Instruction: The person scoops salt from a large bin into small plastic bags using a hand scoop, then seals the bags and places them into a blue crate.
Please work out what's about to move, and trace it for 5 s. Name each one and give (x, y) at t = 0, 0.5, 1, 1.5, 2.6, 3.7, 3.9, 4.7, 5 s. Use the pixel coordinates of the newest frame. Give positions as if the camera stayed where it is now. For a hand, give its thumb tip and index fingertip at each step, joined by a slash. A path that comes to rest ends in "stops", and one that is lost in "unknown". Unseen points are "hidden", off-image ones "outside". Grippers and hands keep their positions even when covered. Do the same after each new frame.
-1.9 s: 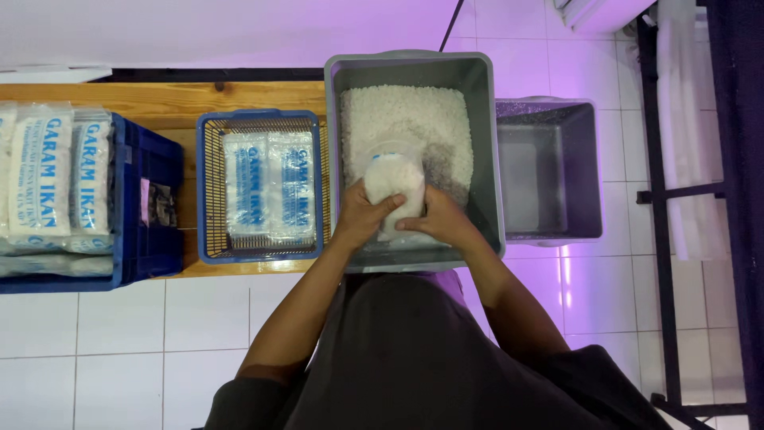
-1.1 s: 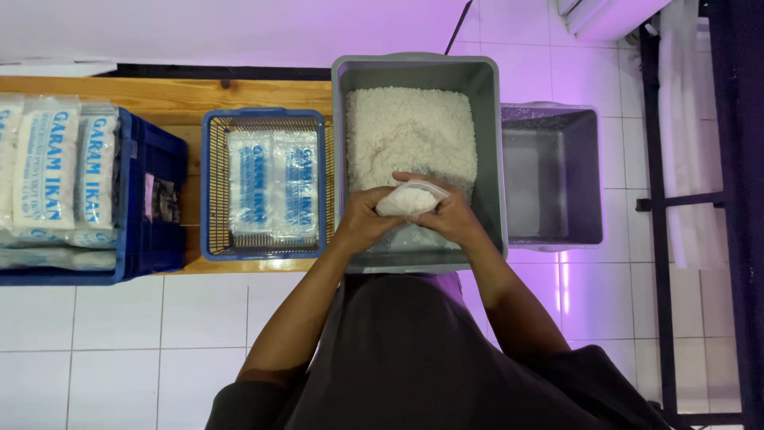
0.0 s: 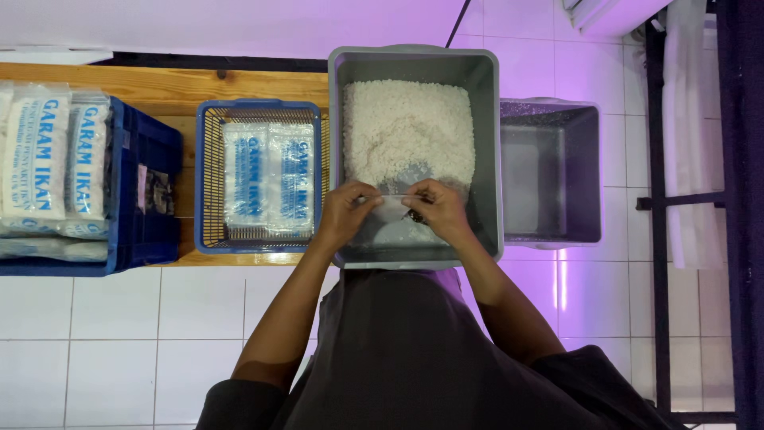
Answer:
left hand: (383, 200)/(382, 194) (382, 198)/(376, 199) (381, 197)/(378, 198) (383, 201)/(376, 206) (381, 212)/(381, 209) (376, 212)/(382, 209) (374, 216)/(379, 208) (384, 198)/(381, 200) (391, 200)/(390, 198)
right hand: (403, 198)/(405, 189) (407, 201)/(408, 198) (406, 203)/(409, 198) (403, 208)/(409, 207) (400, 213)/(401, 210) (400, 206)/(402, 207) (399, 203)/(401, 205) (407, 193)/(413, 196) (403, 198)/(406, 195)

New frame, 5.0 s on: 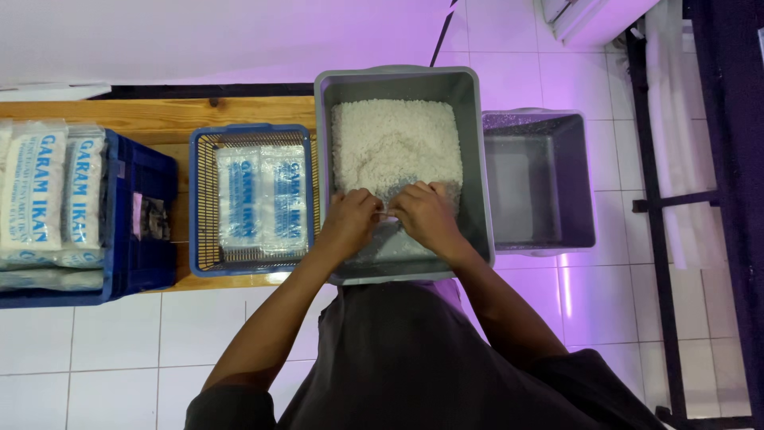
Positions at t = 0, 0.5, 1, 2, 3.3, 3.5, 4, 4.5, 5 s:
filled salt bag with blue print: (387, 217) (388, 217) (387, 212) (391, 186) (395, 219) (393, 220) (386, 221) (324, 218) (235, 237)
left hand: (379, 213)/(379, 211) (383, 210)/(381, 210) (383, 205)/(380, 206) (393, 212)/(386, 195) (401, 203)/(401, 202) (393, 196)/(399, 201) (370, 189)/(387, 197) (302, 186)/(316, 188) (209, 199)/(224, 211)
right hand: (390, 210)/(393, 207) (388, 202)/(392, 207) (389, 210)/(394, 192) (413, 172)/(401, 175) (393, 239)/(391, 233) (394, 236)/(391, 235) (392, 233)/(385, 238) (332, 239)/(330, 236) (238, 274)/(243, 256)

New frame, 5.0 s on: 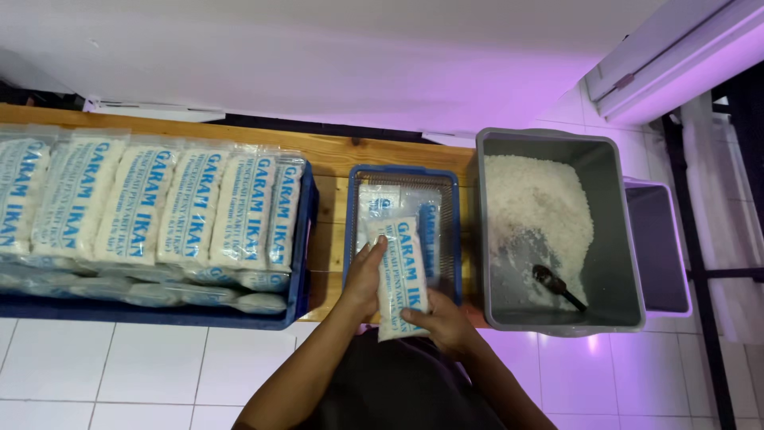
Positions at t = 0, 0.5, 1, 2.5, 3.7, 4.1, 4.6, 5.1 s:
filled salt bag with blue print: (400, 277) (374, 279) (300, 263) (102, 201) (91, 199) (30, 191) stops
left hand: (385, 237)/(393, 250) (354, 246)/(365, 243) (267, 229)/(283, 220) (63, 167)/(75, 154) (34, 161)/(39, 130) outside/(7, 130) (145, 230)/(151, 208) (243, 257)/(258, 241)
right hand: (401, 314)/(396, 295) (383, 301)/(372, 293) (300, 288)/(295, 280) (77, 249)/(84, 245) (86, 259)/(74, 263) (88, 250)/(83, 253) (203, 232)/(196, 231) (277, 253)/(268, 257)

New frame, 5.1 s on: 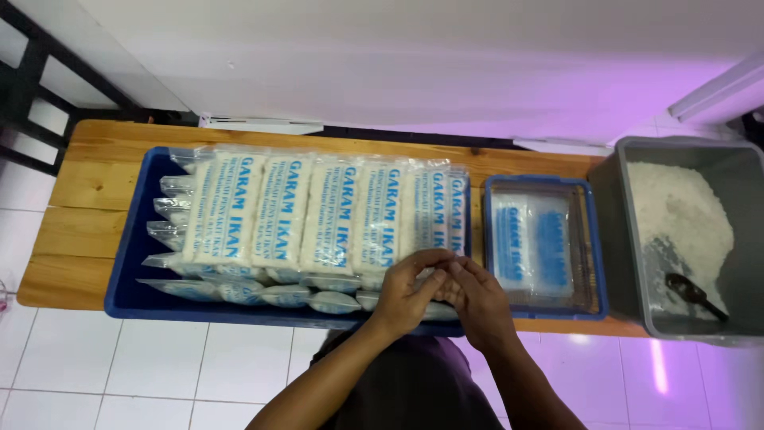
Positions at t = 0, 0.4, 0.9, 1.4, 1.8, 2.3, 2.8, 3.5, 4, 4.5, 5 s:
clear plastic bag with blue print: (550, 246) (550, 246) (550, 246) (535, 233) (527, 238) (557, 247) (665, 263) outside (692, 280) (654, 268) (659, 271)
dark hand scoop: (692, 294) (692, 294) (692, 294) (692, 294) (692, 294) (692, 294) (692, 294) (692, 294) (692, 294) (651, 287) (666, 289)
left hand: (443, 267)/(450, 251) (478, 271)/(487, 262) (562, 287)/(565, 279) (536, 279)/(531, 275) (524, 277)/(521, 274) (534, 242)/(555, 256) (658, 247)/(647, 208) outside/(757, 253) (690, 296)/(684, 261) (666, 278)/(642, 249) (672, 280)/(647, 251)
right hand: (453, 261)/(444, 266) (499, 277)/(486, 276) (558, 267)/(543, 268) (523, 285)/(519, 254) (523, 286)/(520, 277) (559, 291)/(555, 285) (688, 321)/(678, 315) outside (756, 272)/(748, 266) (673, 302)/(672, 301) (687, 302)/(680, 300)

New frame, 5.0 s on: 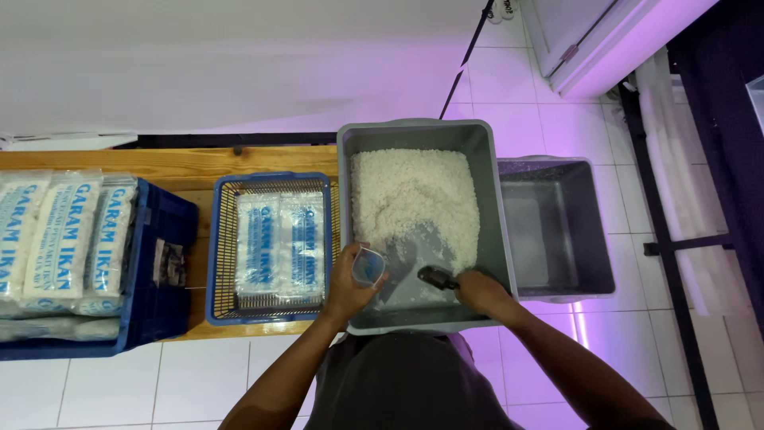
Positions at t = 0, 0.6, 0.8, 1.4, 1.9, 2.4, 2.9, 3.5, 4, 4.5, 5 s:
clear plastic bag with blue print: (368, 268) (367, 270) (370, 267) (392, 256) (389, 257) (393, 266) (392, 264) stops
dark hand scoop: (439, 279) (378, 252) (396, 255) (436, 242) (423, 237) (414, 275) (405, 241) (417, 254) (437, 253) (397, 229) (428, 233)
left hand: (388, 275)/(367, 246) (388, 278)/(367, 252) (390, 277)/(368, 249) (403, 273)/(386, 237) (406, 279)/(384, 237) (401, 291)/(392, 250) (401, 283)/(390, 246) (407, 280)/(389, 243) stops
right hand: (457, 292)/(462, 289) (380, 277)/(385, 279) (408, 270)/(407, 265) (461, 249)/(459, 238) (454, 250)/(451, 238) (412, 275)/(417, 283) (416, 250)/(419, 250) (438, 257)/(440, 251) (457, 271)/(463, 262) (405, 241)/(407, 251) (451, 241)/(450, 231)

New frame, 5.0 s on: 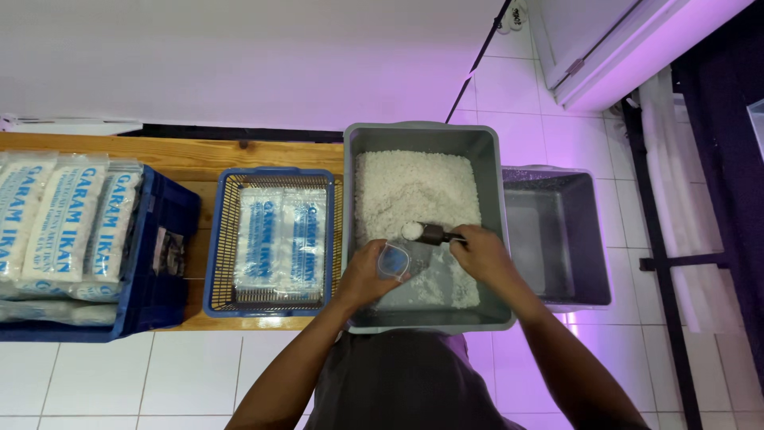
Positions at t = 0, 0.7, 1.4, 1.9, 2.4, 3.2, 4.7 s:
dark hand scoop: (431, 234) (430, 240) (407, 220) (437, 232) (411, 257) (450, 233) (463, 261)
right hand: (454, 243)/(453, 234) (457, 254)/(455, 240) (416, 232)/(419, 233) (460, 241)/(459, 232) (436, 263)/(437, 257) (460, 253)/(462, 251) (473, 273)/(482, 275)

